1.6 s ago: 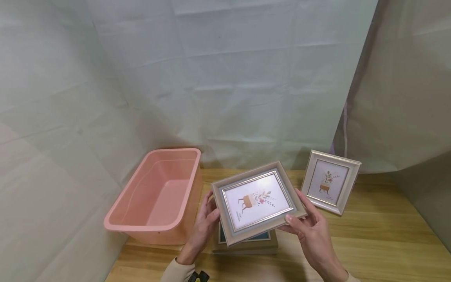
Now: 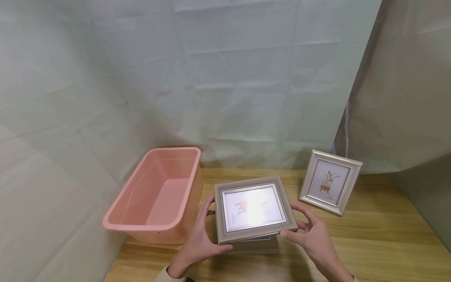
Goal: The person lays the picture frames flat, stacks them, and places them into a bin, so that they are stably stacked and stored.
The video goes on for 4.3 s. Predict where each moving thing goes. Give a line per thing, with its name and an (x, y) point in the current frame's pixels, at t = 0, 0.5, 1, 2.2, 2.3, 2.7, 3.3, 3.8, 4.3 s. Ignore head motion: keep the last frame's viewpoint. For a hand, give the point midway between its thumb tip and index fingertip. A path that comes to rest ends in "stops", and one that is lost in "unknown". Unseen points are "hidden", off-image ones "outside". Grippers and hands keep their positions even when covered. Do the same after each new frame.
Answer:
gray picture frame with deer print: (254, 208) (251, 216) (248, 221) (246, 224) stops
left hand: (216, 221) (213, 228) (211, 232) (211, 234) (210, 235) (210, 234) stops
right hand: (278, 217) (272, 225) (268, 233) (266, 237) (266, 237) (267, 238) (267, 238) (295, 226) (348, 200)

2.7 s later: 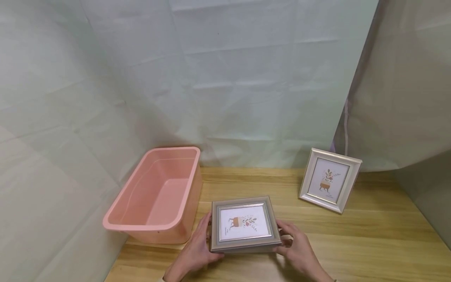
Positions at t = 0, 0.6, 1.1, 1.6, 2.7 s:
right hand: (266, 237) (267, 237) (294, 225) (347, 198) unknown

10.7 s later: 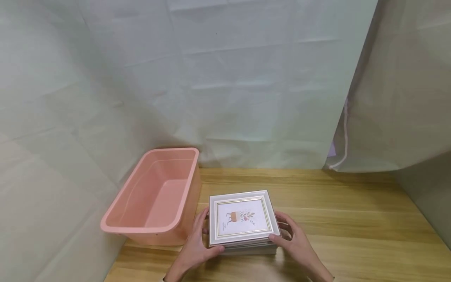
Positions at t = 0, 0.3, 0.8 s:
left hand: (209, 227) (203, 225) (137, 217)

